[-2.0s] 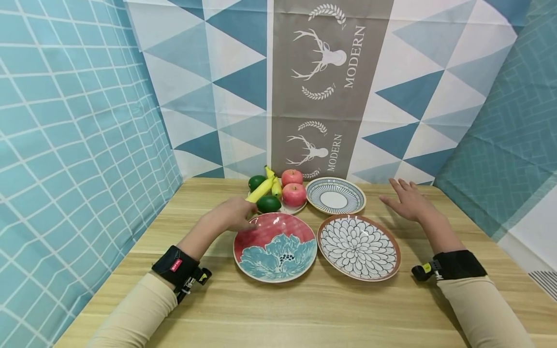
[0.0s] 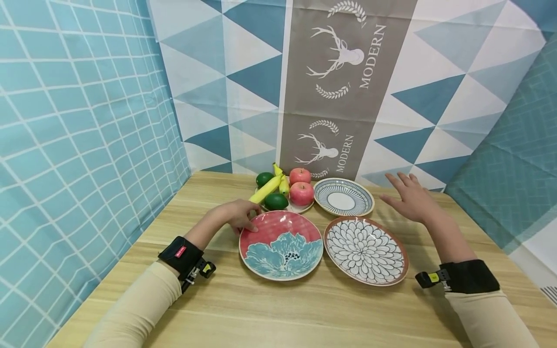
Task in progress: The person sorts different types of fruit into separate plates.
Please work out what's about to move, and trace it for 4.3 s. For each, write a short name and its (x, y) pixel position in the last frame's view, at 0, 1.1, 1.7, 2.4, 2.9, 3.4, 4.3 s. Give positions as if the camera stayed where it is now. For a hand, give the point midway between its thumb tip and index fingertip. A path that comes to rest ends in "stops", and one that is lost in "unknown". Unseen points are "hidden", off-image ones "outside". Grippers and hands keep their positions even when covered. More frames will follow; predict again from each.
yellow banana: (266, 189) (266, 189) (266, 189) (266, 189) (260, 199) stops
right hand: (380, 185) (315, 163) (278, 172) (251, 196) (250, 201) stops

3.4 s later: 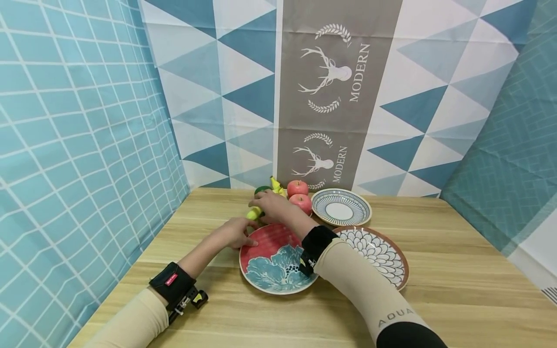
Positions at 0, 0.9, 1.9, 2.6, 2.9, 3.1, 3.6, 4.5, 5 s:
yellow banana: (257, 210) (256, 210) (255, 207) (262, 200) (264, 204) (266, 209) (279, 215) (281, 245) (282, 250)
right hand: (249, 214) (247, 218) (245, 213) (250, 206) (253, 210) (255, 214) (264, 230) (269, 260) (269, 265)

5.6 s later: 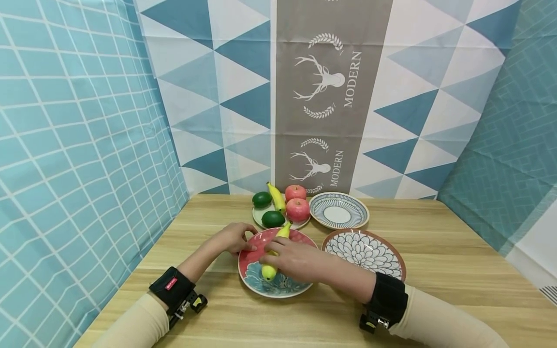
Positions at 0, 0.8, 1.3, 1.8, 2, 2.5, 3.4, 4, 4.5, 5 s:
right hand: (262, 269) (261, 260) (263, 250) (268, 229) (271, 223) (275, 208) (272, 205) (271, 208) (271, 208) (273, 214)

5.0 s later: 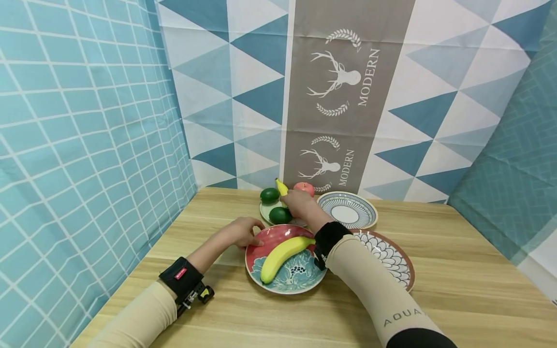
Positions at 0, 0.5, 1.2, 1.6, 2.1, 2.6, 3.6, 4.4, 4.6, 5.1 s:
yellow banana: (284, 191) (283, 191) (283, 196) (284, 194) (286, 187) (285, 185) (291, 216) (294, 235) stops
right hand: (282, 211) (279, 208) (277, 199) (279, 190) (280, 176) (284, 169) (285, 209) (276, 270) (277, 277) (279, 282)

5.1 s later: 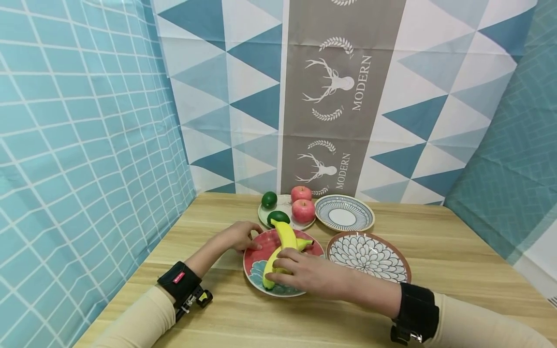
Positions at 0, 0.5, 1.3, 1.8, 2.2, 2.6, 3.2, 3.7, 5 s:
yellow banana: (289, 240) (290, 241) (293, 270) (303, 264) stops
right hand: (275, 283) (276, 286) (286, 268) (296, 244) (310, 232) (330, 224) (354, 221) (365, 225) (376, 245)

